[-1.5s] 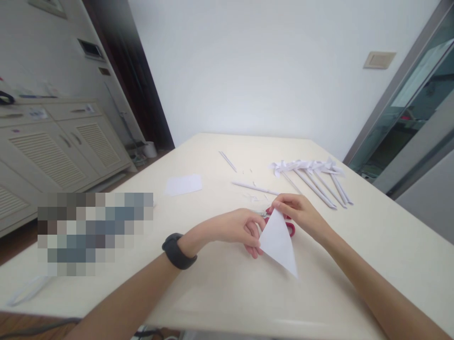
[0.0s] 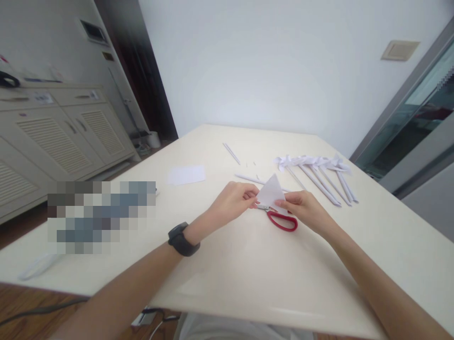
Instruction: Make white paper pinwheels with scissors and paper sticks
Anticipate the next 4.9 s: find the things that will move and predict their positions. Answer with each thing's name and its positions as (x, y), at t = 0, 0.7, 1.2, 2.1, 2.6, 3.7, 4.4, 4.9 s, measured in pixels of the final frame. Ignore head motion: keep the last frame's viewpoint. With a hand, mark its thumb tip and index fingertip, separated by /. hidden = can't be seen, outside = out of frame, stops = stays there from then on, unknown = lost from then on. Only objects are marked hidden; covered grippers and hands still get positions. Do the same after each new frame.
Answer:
folded white paper triangle: (272, 195) (267, 186) (261, 192) (260, 196) (263, 200) (261, 196) (275, 213) (274, 223)
left hand: (258, 200)/(264, 203) (252, 193)/(259, 195) (255, 185)/(259, 186) (257, 183)/(261, 184) (261, 185)/(264, 182) (261, 182)/(259, 184) (270, 212)/(273, 206) (270, 220)/(275, 220)
right hand: (277, 202)/(287, 214) (279, 197)/(280, 209) (293, 193)/(277, 187) (294, 181)/(282, 184) (285, 192)/(285, 200) (287, 187)/(288, 195) (278, 196)/(285, 211) (283, 194)/(288, 206)

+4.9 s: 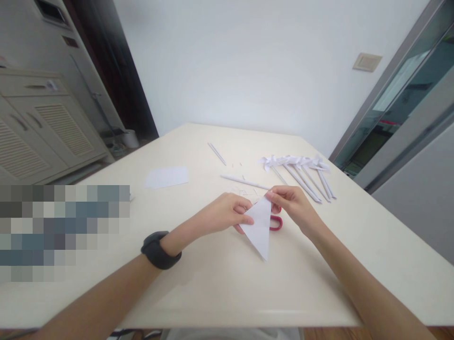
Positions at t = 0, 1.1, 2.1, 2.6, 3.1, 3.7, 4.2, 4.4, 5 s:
folded white paper triangle: (259, 225) (250, 228) (252, 225) (241, 207) (237, 196) (242, 200) (244, 202) (244, 207) (242, 205)
left hand: (255, 222)/(260, 221) (252, 204)/(248, 208) (251, 205)/(253, 206) (245, 186)/(242, 189) (245, 185)/(242, 187) (249, 190)/(247, 189) (251, 204)/(256, 206) (250, 202)/(254, 205) (248, 200)/(254, 204)
right hand: (267, 194)/(272, 207) (255, 210)/(259, 216) (255, 209)/(260, 211) (258, 207)/(261, 209) (259, 204)/(262, 207) (259, 202)/(261, 207) (261, 206)/(258, 207) (262, 206)/(258, 208) (264, 202)/(261, 208)

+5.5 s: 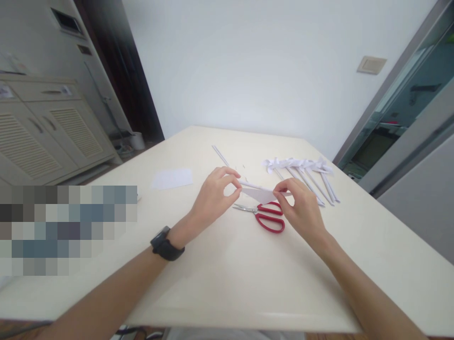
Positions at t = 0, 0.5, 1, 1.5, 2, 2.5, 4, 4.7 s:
folded white paper triangle: (260, 195) (260, 197) (264, 229) (265, 233) (262, 201) (254, 203) (238, 197) (245, 192)
red-handled scissors: (262, 213) (262, 213) (262, 213) (262, 213) (262, 213) (262, 213) (261, 215) (272, 198)
left hand: (238, 190)/(241, 194) (233, 185)/(237, 184) (255, 216)/(255, 210) (256, 233)/(260, 221) (239, 184)/(239, 189) (251, 203)/(256, 191) (240, 194)/(246, 191) (251, 194)/(255, 185)
right hand: (280, 195)/(277, 198) (280, 195)/(277, 196) (266, 207)/(263, 210) (266, 215)/(272, 222) (275, 195)/(275, 197) (277, 198)/(272, 199) (269, 220)/(272, 217) (264, 207)/(268, 206)

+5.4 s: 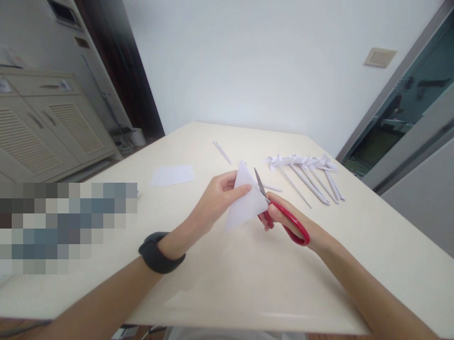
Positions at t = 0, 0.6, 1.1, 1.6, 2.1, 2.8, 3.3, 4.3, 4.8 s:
folded white paper triangle: (246, 200) (245, 204) (245, 208) (245, 209) (243, 210) (246, 214) (247, 213) (250, 217) (250, 214)
left hand: (254, 184)/(256, 185) (254, 189)/(258, 188) (255, 191)/(262, 188) (255, 190)/(260, 188) (251, 182)/(254, 189) (254, 188)/(261, 192) (254, 188)/(256, 195) (256, 192)/(263, 197) (248, 184)/(249, 195)
right hand: (268, 206)/(269, 217) (263, 209)/(269, 217) (262, 207)/(270, 218) (262, 209)/(269, 219) stops

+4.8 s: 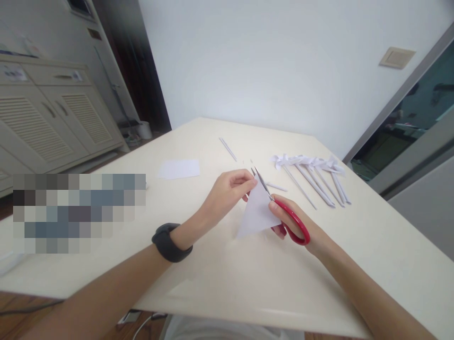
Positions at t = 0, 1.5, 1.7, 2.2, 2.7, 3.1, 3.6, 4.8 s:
folded white paper triangle: (258, 211) (260, 217) (260, 219) (272, 200) (267, 185) (264, 203) (260, 233) (265, 194)
red-handled scissors: (277, 203) (279, 201) (279, 210) (275, 217) stops
left hand: (257, 181)/(257, 192) (260, 186)/(258, 196) (260, 195)/(260, 192) (260, 192)/(265, 185) (259, 190)/(261, 178) (265, 201)/(264, 198) (270, 217)/(266, 225) (254, 174)/(260, 186)
right hand: (268, 209)/(275, 220) (274, 205)/(281, 210) (277, 216)/(275, 215) (277, 211)/(275, 213) (286, 192)/(285, 200) (281, 200)/(282, 203) (275, 210)/(275, 212) (280, 201)/(286, 204)

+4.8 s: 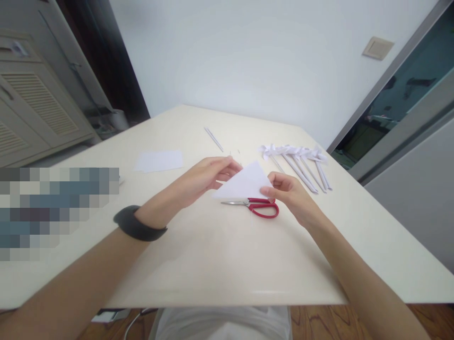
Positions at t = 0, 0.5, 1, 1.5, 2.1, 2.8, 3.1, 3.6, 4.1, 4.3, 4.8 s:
folded white paper triangle: (248, 183) (245, 170) (237, 171) (235, 170) (224, 165) (216, 160) (208, 155) (195, 152) (196, 155) (197, 157) (202, 157)
red-handled scissors: (256, 205) (256, 205) (256, 205) (256, 205) (257, 203) (261, 182) (272, 173) (260, 188) (263, 187) (255, 196) (254, 196)
left hand: (236, 162)/(244, 175) (246, 182)/(242, 193) (253, 196)/(253, 200) (252, 196)/(250, 201) (248, 190)/(243, 204) (253, 186)/(240, 200) (245, 177)/(238, 193) (239, 171)/(241, 191) (237, 175)/(238, 192) (237, 178)/(241, 194) (238, 180)/(238, 195)
right hand: (262, 189)/(270, 192) (258, 192)/(263, 196) (257, 191)/(261, 198) (253, 196)/(257, 207) (262, 197)/(263, 199) (264, 185)/(263, 184) (279, 170)/(270, 188) (267, 184)/(258, 210) (268, 188)/(256, 206) (254, 202)/(249, 216) (252, 204)/(253, 216)

